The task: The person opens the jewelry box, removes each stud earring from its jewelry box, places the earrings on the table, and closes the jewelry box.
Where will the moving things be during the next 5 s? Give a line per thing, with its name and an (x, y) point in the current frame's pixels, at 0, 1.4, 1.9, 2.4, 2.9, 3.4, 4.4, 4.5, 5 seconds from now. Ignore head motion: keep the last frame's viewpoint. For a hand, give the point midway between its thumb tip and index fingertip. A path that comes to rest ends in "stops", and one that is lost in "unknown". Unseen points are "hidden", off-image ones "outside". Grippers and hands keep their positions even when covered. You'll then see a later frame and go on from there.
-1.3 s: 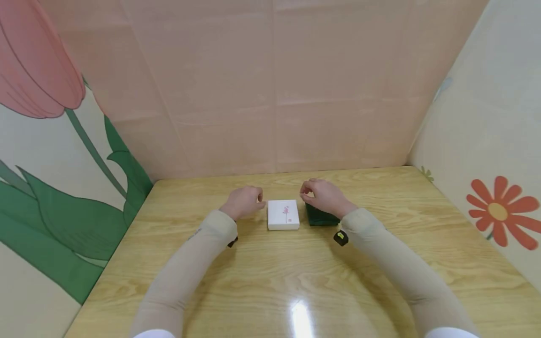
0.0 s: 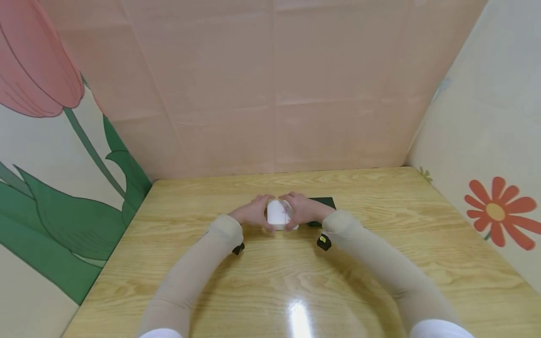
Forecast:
white jewelry box lid with pink print: (280, 212) (284, 186) (285, 193) (285, 191) (285, 190) (284, 191) (288, 183) (288, 180) (314, 166)
white jewelry box base with black insert: hidden hidden hidden (287, 207) (286, 207) (286, 207) (288, 205) (288, 203) (284, 194)
left hand: (286, 214) (284, 189) (286, 197) stops
right hand: (291, 214) (295, 190) (296, 195) (291, 194) (290, 195) (290, 196) (292, 188) (294, 185) (320, 171)

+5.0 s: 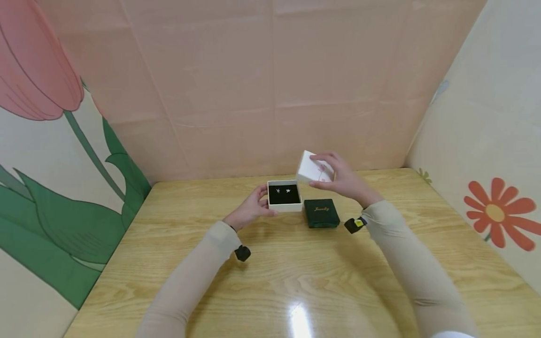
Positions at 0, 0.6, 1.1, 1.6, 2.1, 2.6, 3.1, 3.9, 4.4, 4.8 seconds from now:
white jewelry box lid with pink print: (314, 168) (340, 178) (348, 196) (348, 199) (348, 200) (350, 200) (356, 199) stops
white jewelry box base with black insert: (284, 196) (284, 196) (283, 196) (283, 196) (284, 196) (283, 196) (283, 195) (279, 201) (274, 208) (270, 209)
small silver stud earring: (288, 191) (288, 190) (287, 191) (287, 191) (287, 191) (288, 191) (287, 192) (282, 197) (277, 205) (273, 205)
small silver stud earring: (278, 191) (278, 190) (277, 191) (277, 191) (277, 191) (277, 191) (277, 192) (272, 196) (269, 202) (265, 203)
left hand: (285, 199) (285, 199) (283, 198) (283, 199) (284, 199) (284, 198) (284, 198) (279, 203) (275, 208) (271, 209)
right hand: (320, 172) (347, 180) (355, 194) (356, 199) (356, 198) (350, 189) (336, 184) (323, 194) stops

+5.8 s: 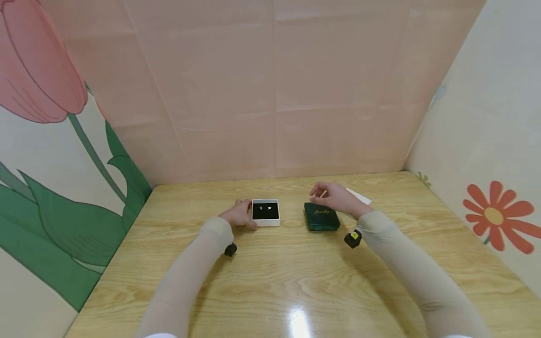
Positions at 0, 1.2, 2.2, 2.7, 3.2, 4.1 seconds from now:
right hand: (320, 198) (278, 202) (278, 209) stops

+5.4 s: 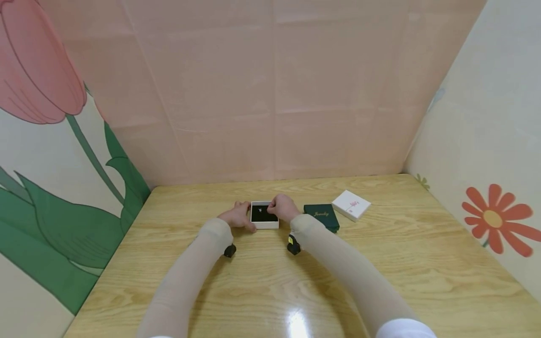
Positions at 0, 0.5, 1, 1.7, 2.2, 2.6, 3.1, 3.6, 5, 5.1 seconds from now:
small silver stud earring: (268, 209) (269, 208) (271, 202) (269, 210) (267, 226) (266, 237) (266, 241) stops
right hand: (279, 212) (279, 211) (280, 203) (278, 212) (276, 229) (276, 238) (277, 242) (277, 243) (277, 220) (277, 212)

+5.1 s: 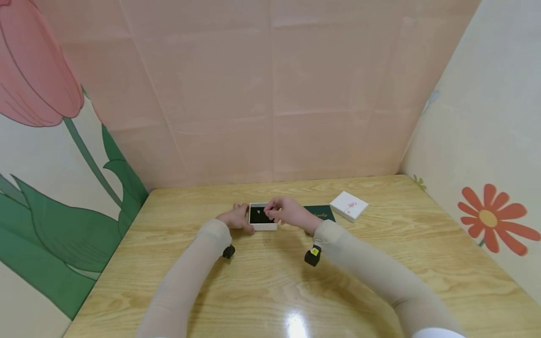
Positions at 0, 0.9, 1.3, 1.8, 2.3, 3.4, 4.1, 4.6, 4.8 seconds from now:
small silver stud earring: (258, 212) (258, 212) (258, 212) (259, 213) (259, 213) (259, 211) (262, 204) (266, 195) (266, 202)
right hand: (275, 213) (267, 198) (266, 211) (267, 214) (268, 215) (269, 213) (271, 205) (275, 199) (276, 205)

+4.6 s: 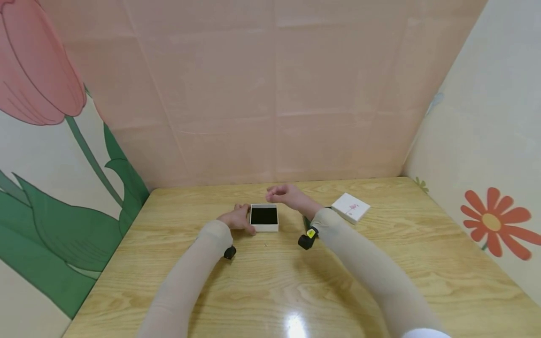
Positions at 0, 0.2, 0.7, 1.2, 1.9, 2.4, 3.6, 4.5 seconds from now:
small silver stud earring: (267, 196) (268, 203) (271, 225) (270, 240) (270, 245) stops
right hand: (277, 200) (277, 206) (280, 227) (282, 243) (281, 247) (280, 246) (285, 228) (289, 227)

